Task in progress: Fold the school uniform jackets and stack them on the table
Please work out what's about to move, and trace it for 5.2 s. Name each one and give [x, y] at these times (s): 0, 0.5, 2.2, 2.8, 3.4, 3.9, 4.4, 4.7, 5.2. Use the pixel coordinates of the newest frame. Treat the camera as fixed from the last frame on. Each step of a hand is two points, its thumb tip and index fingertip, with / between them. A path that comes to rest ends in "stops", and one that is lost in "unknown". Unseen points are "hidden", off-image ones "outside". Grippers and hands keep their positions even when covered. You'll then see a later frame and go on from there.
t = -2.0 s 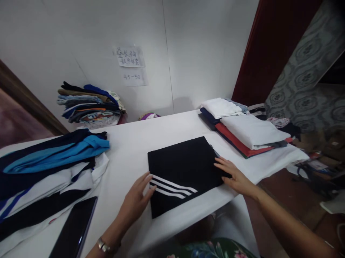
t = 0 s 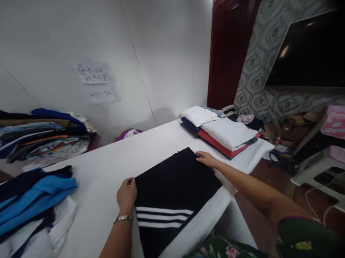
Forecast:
black jacket with white stripes: [172, 193] [171, 193] [235, 125] [236, 128] [235, 127] [234, 132] stops
left hand: [134, 179]/[134, 179] [133, 193]/[131, 191] [219, 129]/[217, 129] [226, 134]/[220, 131] [237, 147]/[229, 144] [228, 174]/[224, 172] [187, 186]/[184, 185] [111, 202]/[115, 196] outside
right hand: [197, 158]/[193, 152] [208, 173]/[206, 161] [254, 114]/[256, 108] [214, 121]/[212, 116] [209, 127]/[206, 125] [216, 133]/[213, 129] [207, 180]/[200, 174] [186, 201]/[177, 195] [154, 215]/[143, 212]

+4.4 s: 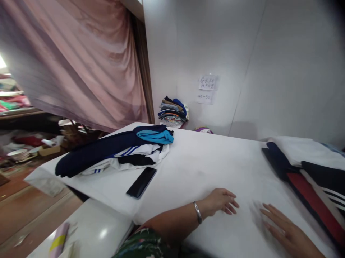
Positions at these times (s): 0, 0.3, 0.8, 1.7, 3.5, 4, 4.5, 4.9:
navy and turquoise jacket: [116, 145] [116, 145] [109, 147] hidden [212, 186] [217, 182] [199, 188] [207, 195]
left hand: [238, 201]/[234, 199] [183, 159]/[186, 158] [148, 136]/[143, 132] unknown
right hand: [266, 228]/[258, 211] [225, 213]/[220, 200] [196, 192]/[193, 182] [197, 187]/[193, 182] unknown

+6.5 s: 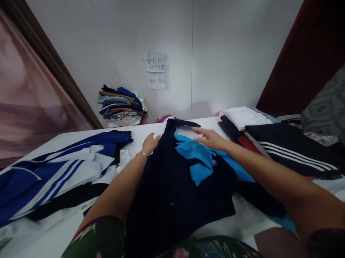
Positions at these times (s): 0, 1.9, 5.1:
navy and turquoise jacket: [181, 186] [182, 188] [194, 134]
left hand: [159, 134]/[154, 133] [144, 167]/[144, 172] [102, 5]/outside
right hand: [195, 136]/[192, 126] [253, 169]/[253, 162] outside/[280, 27]

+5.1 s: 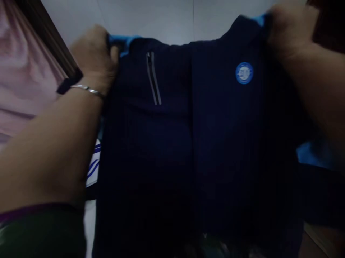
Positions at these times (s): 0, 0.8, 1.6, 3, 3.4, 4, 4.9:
navy and turquoise jacket: [194, 136] [193, 172] [190, 181] [189, 176] [192, 177] [201, 180] [183, 175]
left hand: [130, 52]/[114, 49] [152, 180]/[148, 176] [141, 192]/[134, 190] [169, 189]/[169, 181] [206, 161]/[203, 156] [198, 116]/[202, 114] [155, 104]/[160, 102]
right hand: [261, 33]/[258, 53] [236, 179]/[233, 173] [250, 195]/[246, 184] [249, 127]/[249, 119] [201, 166]/[193, 160] [247, 192]/[243, 178] [198, 186]/[192, 178]

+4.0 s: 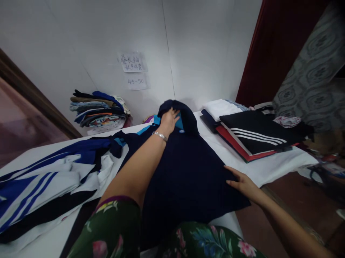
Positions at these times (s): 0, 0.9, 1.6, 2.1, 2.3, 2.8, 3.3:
navy and turquoise jacket: [181, 176] [159, 175] [162, 172] [159, 169] [158, 168] [161, 168] [160, 172]
left hand: [171, 106]/[176, 104] [117, 96]/[124, 93] [153, 134]/[158, 139] unknown
right hand: [226, 179]/[223, 165] [177, 183]/[171, 176] [175, 186]/[171, 174] [176, 191]/[167, 186] [177, 199]/[167, 192] [176, 203]/[168, 196] [181, 176]/[174, 168]

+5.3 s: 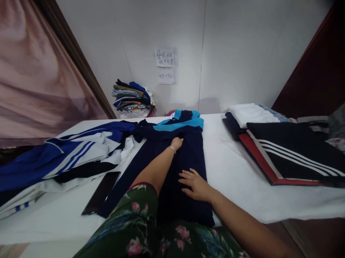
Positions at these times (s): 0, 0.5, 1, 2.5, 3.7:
navy and turquoise jacket: hidden [168, 170] [165, 167] [162, 174] [162, 176]
right hand: [183, 191]/[177, 183] [177, 204]/[171, 191] [172, 222]/[166, 203] unknown

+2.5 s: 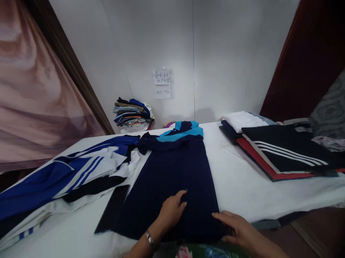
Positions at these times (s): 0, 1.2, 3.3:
navy and turquoise jacket: [172, 181] [172, 182] [175, 171]
left hand: [184, 203]/[186, 192] [184, 183]/[183, 178] [151, 140]/[148, 139]

